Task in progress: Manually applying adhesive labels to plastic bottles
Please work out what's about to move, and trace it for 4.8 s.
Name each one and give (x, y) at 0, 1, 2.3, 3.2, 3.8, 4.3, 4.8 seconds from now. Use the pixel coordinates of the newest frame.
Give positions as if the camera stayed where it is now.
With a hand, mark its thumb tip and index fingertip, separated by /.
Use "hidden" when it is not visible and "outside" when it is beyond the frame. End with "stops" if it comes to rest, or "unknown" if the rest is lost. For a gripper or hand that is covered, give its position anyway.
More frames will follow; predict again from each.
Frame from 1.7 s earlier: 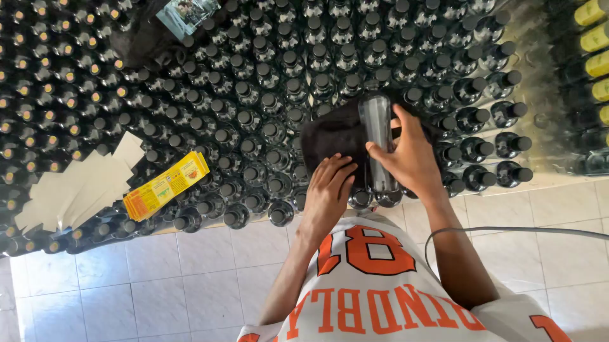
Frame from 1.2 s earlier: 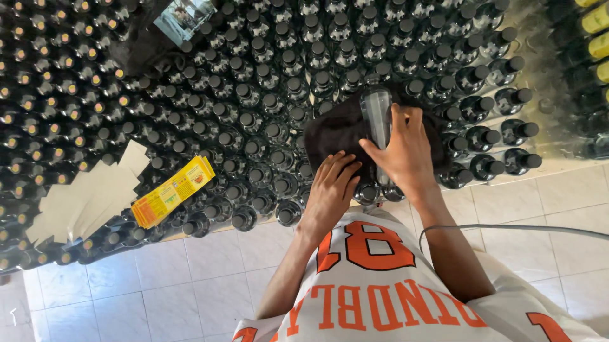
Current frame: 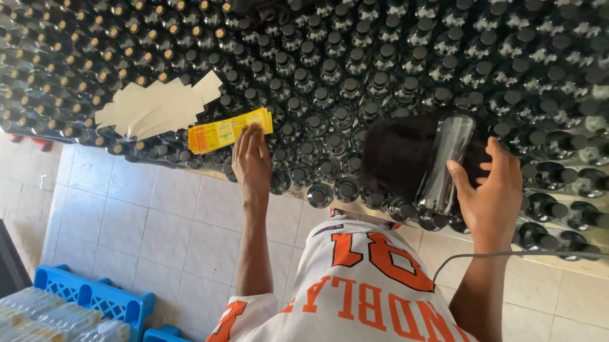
yellow adhesive label: (229, 130) (516, 173) (543, 187) (563, 189) (463, 157) (442, 136) (526, 173)
white label backing strip: hidden (480, 162) (499, 177) (491, 190) (420, 160) (314, 116) (151, 106)
left hand: (262, 137)/(260, 127) (467, 166)/(461, 152) (498, 162)/(486, 131) (535, 219)/(537, 161) (411, 150)/(427, 142) (259, 112)/(269, 100) (110, 104)/(106, 95)
right hand: (451, 163)/(490, 140) (474, 178)/(518, 150) (601, 214)/(586, 196) (527, 203)/(524, 194) (448, 173)/(438, 164) (499, 163)/(505, 168) (585, 222)/(575, 185)

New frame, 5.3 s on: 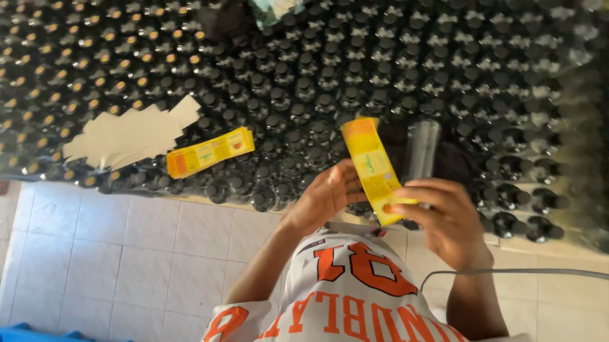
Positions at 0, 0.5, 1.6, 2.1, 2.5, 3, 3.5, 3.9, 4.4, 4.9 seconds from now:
yellow adhesive label: (374, 171) (409, 176) (441, 186) (438, 166) (437, 155) (431, 151) stops
left hand: (337, 169)/(369, 163) (399, 174)/(396, 167) (419, 184)/(411, 183) (423, 162)/(413, 165) (423, 150)/(415, 143) (412, 145)/(405, 142) (413, 143)/(405, 143) (411, 143)/(404, 143) (411, 144)/(403, 144) (417, 145)/(411, 137)
right hand: (419, 207)/(394, 207) (480, 211)/(465, 206) (455, 187)/(452, 189) (449, 165)/(451, 167) (450, 154)/(451, 151) (446, 149)/(446, 145) (444, 147)/(445, 146) (443, 147)/(444, 147) (444, 146)/(444, 147) (439, 149)/(442, 146)

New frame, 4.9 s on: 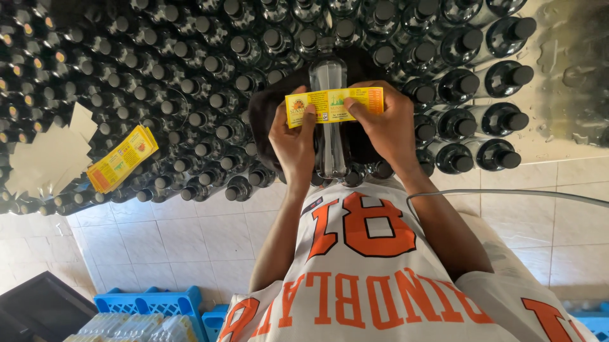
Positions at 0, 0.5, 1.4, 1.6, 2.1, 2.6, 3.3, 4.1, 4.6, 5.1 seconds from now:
clear plastic bottle with black cap: (330, 112) (330, 104) (409, 88) (374, 110) (343, 132) (328, 135) (318, 138) (312, 137) (293, 141) (295, 145)
yellow adhesive label: (334, 105) (335, 124) (402, 125) (373, 146) (347, 165) (338, 169) (327, 169) (319, 131) (305, 149) (306, 153)
left hand: (313, 106)/(306, 96) (305, 116)/(299, 108) (272, 157)/(247, 144) (320, 179)/(309, 160) (293, 163)/(304, 139) (287, 171)/(286, 113) (260, 175)/(288, 110) (321, 160)/(314, 110) (302, 140)/(299, 114) (298, 143)/(301, 112)
right hand: (344, 102)/(350, 95) (347, 120)/(359, 100) (343, 155)/(370, 115) (343, 152)/(370, 122) (325, 162)/(368, 125) (322, 169)/(358, 133) (316, 178)/(345, 133) (319, 183)/(327, 123) (301, 189)/(331, 125) (308, 181)/(341, 134)

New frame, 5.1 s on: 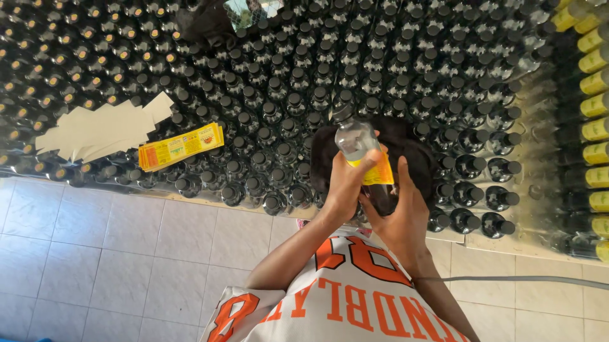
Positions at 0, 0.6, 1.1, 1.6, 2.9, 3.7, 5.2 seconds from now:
clear plastic bottle with black cap: (365, 160) (368, 160) (372, 160) (375, 157) (556, 220) outside outside
yellow adhesive label: (372, 168) (373, 169) (378, 165) (381, 164) (522, 215) outside outside
left hand: (383, 150)/(377, 139) (401, 168)/(383, 143) (399, 159)/(387, 139) (381, 142)/(382, 134) (521, 234)/(538, 178) (414, 163)/(414, 150) (392, 160)/(378, 143)
right hand: (359, 196)/(403, 160) (372, 189)/(414, 165) (380, 186)/(416, 166) (390, 184)/(417, 167) (581, 241)/(608, 215) outside (527, 66)/(554, 35)

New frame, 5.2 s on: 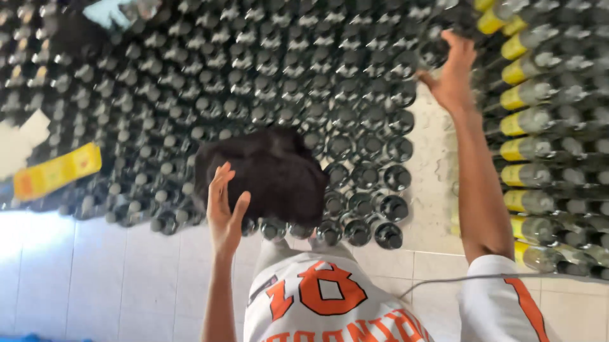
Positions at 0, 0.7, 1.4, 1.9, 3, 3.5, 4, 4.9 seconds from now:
clear plastic bottle with black cap: (443, 40) (441, 150) (240, 197) stops
black cloth: (263, 178) (263, 178) (263, 178) (263, 178) (250, 187) (260, 182) (250, 177) (248, 178)
left hand: (244, 196)/(234, 176) (181, 203)/(180, 188) (91, 197)/(90, 188) (174, 189)/(165, 171) (188, 170)/(203, 155) (187, 149)/(188, 145) (204, 170)/(185, 166) (239, 185)/(242, 179)
right hand: (413, 73)/(439, 37) (469, 142)/(466, 151) (229, 163)/(251, 144) (234, 154)/(256, 140) (273, 191)/(280, 178) (291, 191)/(296, 174) (242, 210)/(247, 194) (255, 203)/(257, 190)

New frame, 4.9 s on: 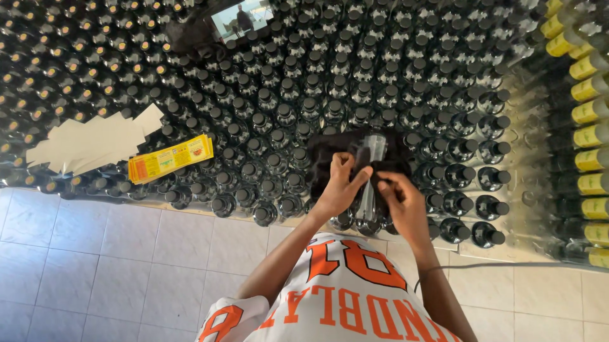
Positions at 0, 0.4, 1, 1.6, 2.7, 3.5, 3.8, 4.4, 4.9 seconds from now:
yellow adhesive label: (170, 158) (170, 158) (170, 158) (170, 158) (170, 158) (165, 156) (258, 143) (420, 184) (414, 199)
left hand: (366, 168)/(360, 165) (319, 153)/(310, 159) (334, 164)/(331, 150) (333, 155)/(333, 141) (266, 154)/(266, 137) (185, 158)/(182, 154) (259, 153)/(248, 152) (390, 185)/(390, 175) (399, 191)/(403, 180)
right hand: (380, 185)/(380, 174) (404, 167)/(421, 150) (364, 163)/(394, 140) (352, 170)/(395, 138) (403, 166)/(411, 152) (418, 166)/(417, 159) (399, 167)/(405, 156) (395, 188)/(410, 166) (406, 196)/(413, 183)

